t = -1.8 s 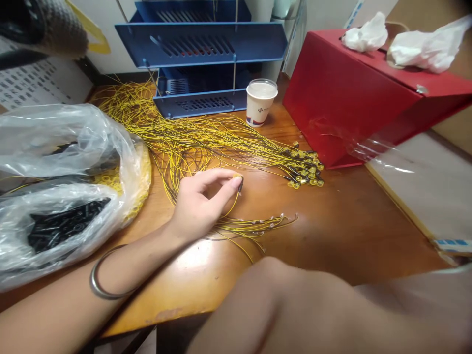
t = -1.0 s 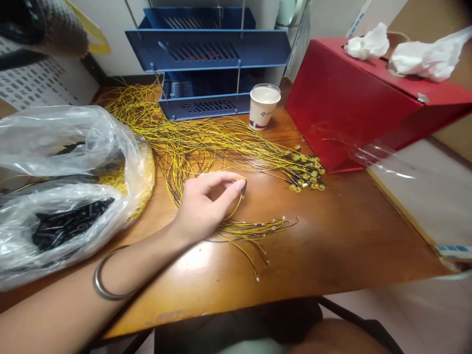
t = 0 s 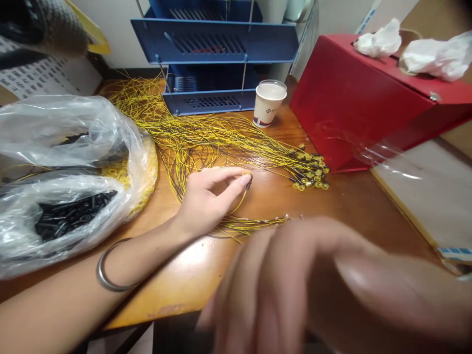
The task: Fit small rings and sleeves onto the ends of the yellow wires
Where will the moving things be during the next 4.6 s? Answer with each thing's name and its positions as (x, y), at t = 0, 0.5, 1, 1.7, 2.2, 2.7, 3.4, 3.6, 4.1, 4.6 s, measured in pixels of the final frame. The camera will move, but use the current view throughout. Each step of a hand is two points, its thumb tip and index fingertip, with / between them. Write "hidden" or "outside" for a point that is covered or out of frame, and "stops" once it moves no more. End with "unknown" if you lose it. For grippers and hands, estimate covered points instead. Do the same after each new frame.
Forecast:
left hand: (250, 180)/(253, 179) (245, 175)/(253, 165) (247, 183)/(257, 168) (248, 184)/(264, 165) (247, 187)/(262, 171) (252, 185)/(265, 174) (256, 185)/(269, 180) (256, 186)/(270, 184) (255, 182)/(244, 202) (252, 180)/(242, 202)

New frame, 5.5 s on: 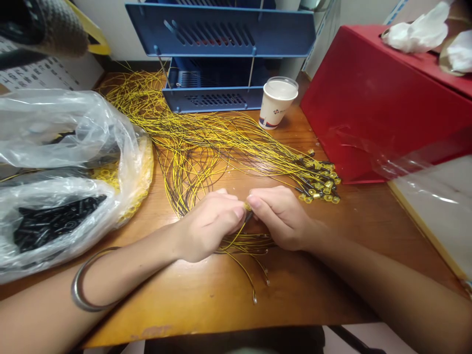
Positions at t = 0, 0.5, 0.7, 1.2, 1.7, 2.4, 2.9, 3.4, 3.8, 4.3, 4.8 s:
yellow wire with black sleeve and yellow ring: (247, 215) (247, 221) (247, 218) (246, 216) (245, 215) (248, 215) (249, 216) (246, 216) (245, 215) (250, 206) (252, 211)
left hand: (245, 209)/(225, 231) (250, 218)/(226, 236) (250, 215)/(229, 235) (247, 207)/(227, 231) (244, 208)/(226, 231) (249, 207)/(229, 231) (250, 207)/(240, 235) (246, 208)/(228, 230) (245, 205)/(228, 231) (253, 204)/(254, 221) (249, 204)/(239, 219)
right hand: (247, 202)/(266, 221) (248, 210)/(265, 225) (246, 209)/(266, 225) (246, 205)/(266, 222) (245, 204)/(265, 221) (247, 200)/(265, 221) (247, 202)/(264, 221) (244, 203)/(263, 222) (242, 199)/(265, 220) (250, 188)/(266, 216) (246, 192)/(270, 216)

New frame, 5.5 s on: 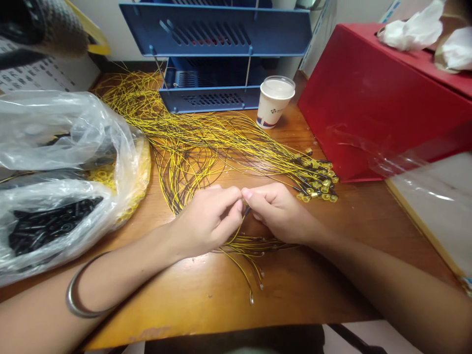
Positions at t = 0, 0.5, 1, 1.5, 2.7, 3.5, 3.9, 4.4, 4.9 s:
yellow wire with black sleeve and yellow ring: (246, 211) (247, 211) (246, 212) (247, 209) (246, 208) (250, 202) (251, 203) (247, 206) (247, 206)
left hand: (241, 204)/(233, 218) (239, 202)/(235, 218) (241, 204)/(235, 217) (244, 203)/(244, 215) (240, 201)/(235, 217) (247, 194)/(256, 190) (250, 197)/(255, 181) (251, 200)/(264, 186) (252, 199)/(257, 182)
right hand: (240, 193)/(263, 219) (242, 192)/(266, 216) (241, 196)/(262, 220) (242, 194)/(260, 220) (241, 191)/(262, 216) (251, 185)/(257, 213) (252, 190)/(255, 215) (255, 200)/(251, 222) (254, 193)/(232, 204)

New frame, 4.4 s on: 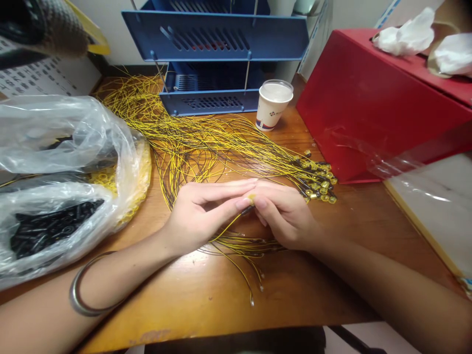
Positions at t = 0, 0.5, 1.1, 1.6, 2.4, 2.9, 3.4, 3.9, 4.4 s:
left hand: (250, 202)/(263, 188) (251, 201)/(256, 184) (250, 199)/(261, 188) (251, 199)/(260, 186) (251, 203)/(259, 189) (251, 203)/(265, 191) (255, 201)/(266, 190) (251, 199)/(265, 192) (247, 198)/(250, 213)
right hand: (254, 202)/(250, 224) (253, 195)/(231, 206) (249, 195)/(250, 224) (252, 192)/(243, 219) (250, 197)/(258, 226) (251, 191)/(253, 223) (251, 189)/(252, 219) (248, 191)/(255, 221) (243, 192)/(251, 221)

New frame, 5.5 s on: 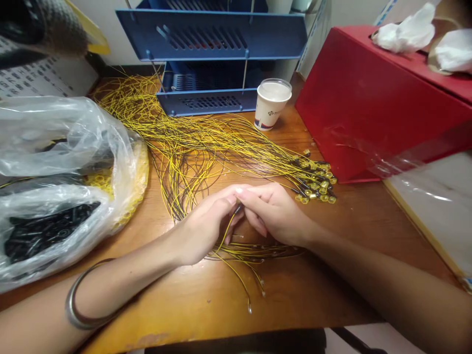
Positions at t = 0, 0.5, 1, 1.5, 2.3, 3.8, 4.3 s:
left hand: (243, 191)/(264, 215) (239, 198)/(263, 197) (242, 199)/(267, 202) (243, 201)/(265, 210) (242, 205)/(262, 210) (243, 198)/(266, 197) (244, 198)/(268, 200)
right hand: (233, 192)/(262, 234) (230, 196)/(259, 232) (232, 194)/(262, 232) (227, 199)/(261, 231) (227, 201)/(262, 234) (233, 199)/(264, 227) (234, 195)/(266, 228)

